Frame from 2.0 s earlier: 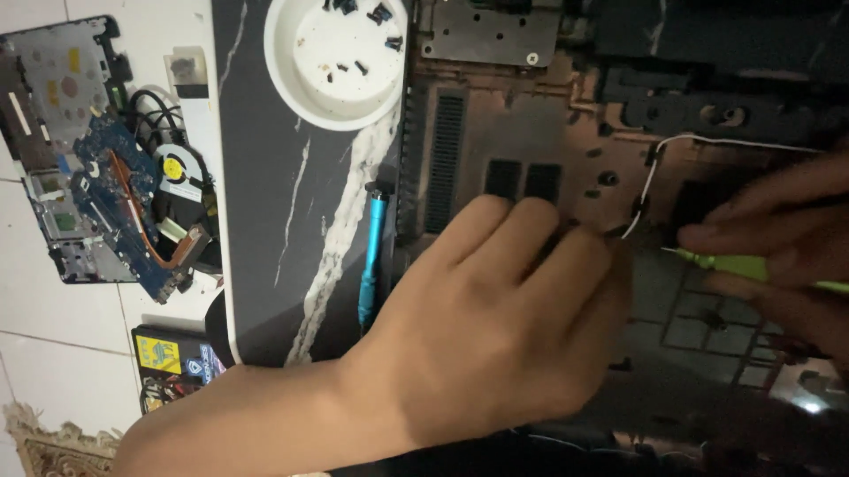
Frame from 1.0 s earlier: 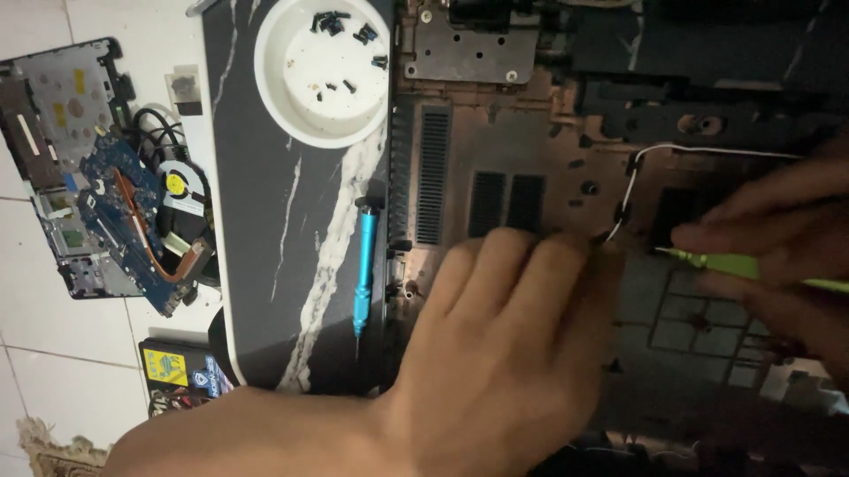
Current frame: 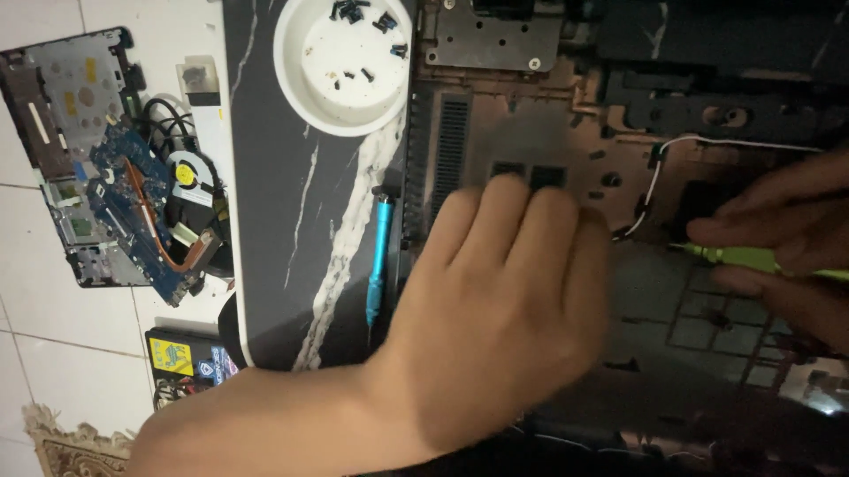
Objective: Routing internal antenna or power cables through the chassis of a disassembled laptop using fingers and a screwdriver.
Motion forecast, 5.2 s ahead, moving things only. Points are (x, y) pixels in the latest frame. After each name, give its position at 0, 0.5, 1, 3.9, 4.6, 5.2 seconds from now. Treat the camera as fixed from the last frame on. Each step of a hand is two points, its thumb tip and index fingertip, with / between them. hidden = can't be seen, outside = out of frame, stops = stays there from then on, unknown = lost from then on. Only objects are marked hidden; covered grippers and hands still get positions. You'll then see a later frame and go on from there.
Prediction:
green precision screwdriver: (767, 261) (781, 257) (779, 254) (708, 333) (672, 327) (649, 316)
thin white antenna cable: (651, 189) (638, 190) (645, 201) (586, 219) (580, 222) (624, 224)
left hand: (573, 215)/(565, 270) (524, 220)/(534, 275) (541, 258)/(545, 330) (464, 286)/(461, 353) (471, 281)/(459, 350) (512, 295)/(529, 269)
right hand: (728, 267)/(705, 224) (741, 259)/(714, 218) (730, 259)/(713, 223) (729, 348)/(671, 284) (688, 330)/(626, 280) (638, 363)/(614, 342)

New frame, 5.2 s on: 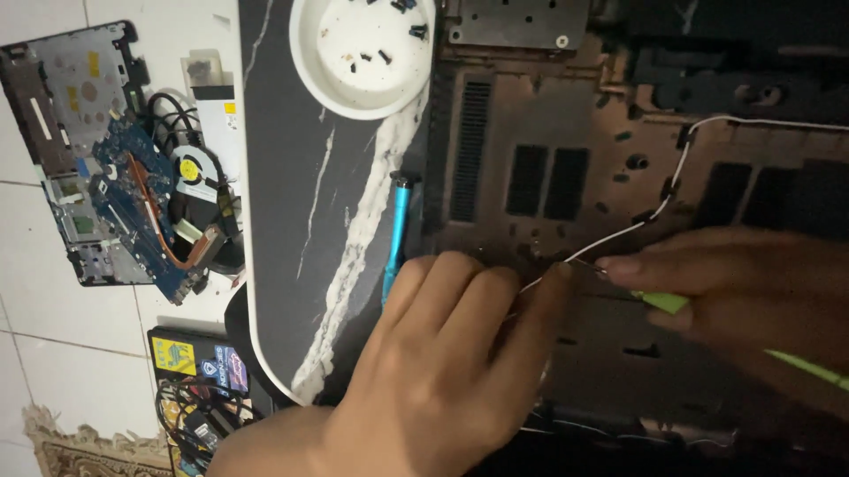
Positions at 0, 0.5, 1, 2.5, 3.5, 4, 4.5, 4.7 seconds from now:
green precision screwdriver: (677, 306) (668, 299) (682, 293) (677, 295) (698, 286) (719, 280) (736, 275) (721, 277)
thin white antenna cable: (662, 208) (663, 215) (677, 214) (660, 212) (599, 214) (585, 199) (591, 208) (614, 205)
left hand: (543, 284)/(561, 256) (554, 298)/(567, 263) (594, 346)/(574, 274) (466, 277)/(510, 257) (424, 236)/(485, 218) (482, 196)/(443, 205) (459, 181)/(448, 214) (463, 196)/(457, 217)
right hand: (666, 355)/(641, 333) (656, 332)/(591, 265) (713, 350)/(654, 311) (688, 337)/(644, 319) (696, 306)/(651, 254) unknown

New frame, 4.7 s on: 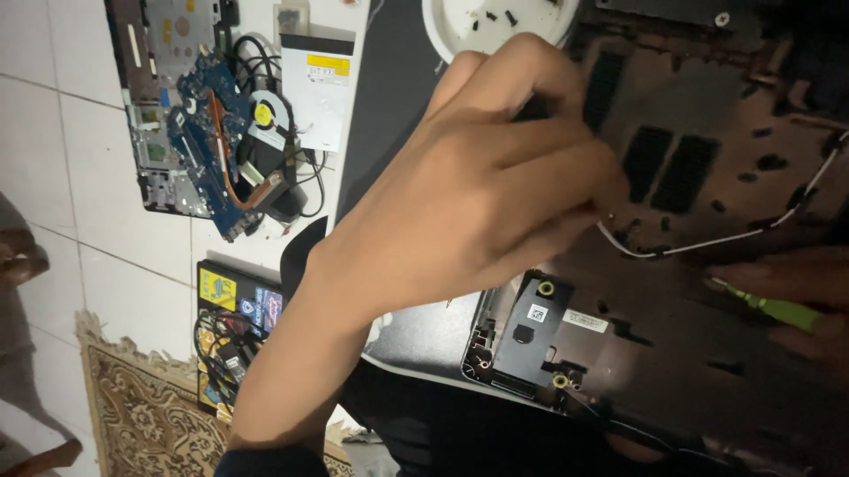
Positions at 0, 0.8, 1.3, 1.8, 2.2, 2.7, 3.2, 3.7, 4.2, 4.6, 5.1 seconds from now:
green precision screwdriver: (804, 318) (787, 323) (818, 327) (763, 333) (737, 350) (720, 333) (722, 342) (724, 342) (721, 339) (719, 337) (739, 335)
thin white antenna cable: (789, 215) (812, 218) (775, 214) (771, 225) (752, 228) (735, 230) (734, 231) (724, 235) (720, 226) (743, 227) (757, 224)
left hand: (602, 182)/(595, 202) (681, 204)/(659, 201) (632, 205)/(645, 187) (605, 201)/(657, 201) (615, 221)/(637, 214) (601, 224)/(630, 211) (565, 211)/(623, 226) (587, 246)/(606, 242) (576, 209)/(548, 279) (579, 234)/(554, 284) (595, 208)/(606, 216)
right hand: (775, 329)/(733, 269) (773, 355)/(757, 360) (773, 352)/(739, 276) (748, 360)/(704, 283) (724, 423)/(676, 353) (712, 429)/(674, 344) (716, 413)/(654, 349) (715, 405)/(664, 347) (702, 426)/(682, 359) (704, 405)/(662, 347) (708, 441)/(703, 354)

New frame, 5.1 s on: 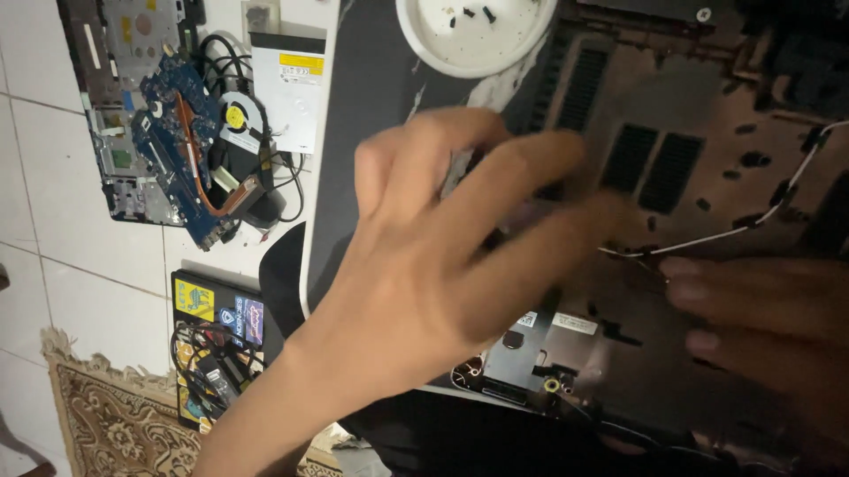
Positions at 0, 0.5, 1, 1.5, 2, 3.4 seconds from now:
green precision screwdriver: (736, 325) (756, 302) (728, 305) (715, 301) (709, 301) (716, 322)
thin white antenna cable: (769, 213) (791, 199) (800, 215) (793, 215) (782, 218) (758, 205)
left hand: (594, 201)/(608, 210) (601, 168)/(564, 213) (609, 214)/(612, 230) (625, 201)/(609, 228) (607, 202)/(649, 211) (593, 201)/(625, 196)
right hand: (708, 434)/(701, 346) (743, 292)/(707, 238) (756, 374)/(691, 324) (744, 354)/(681, 315) (743, 364)/(689, 318) (709, 384)/(684, 322)

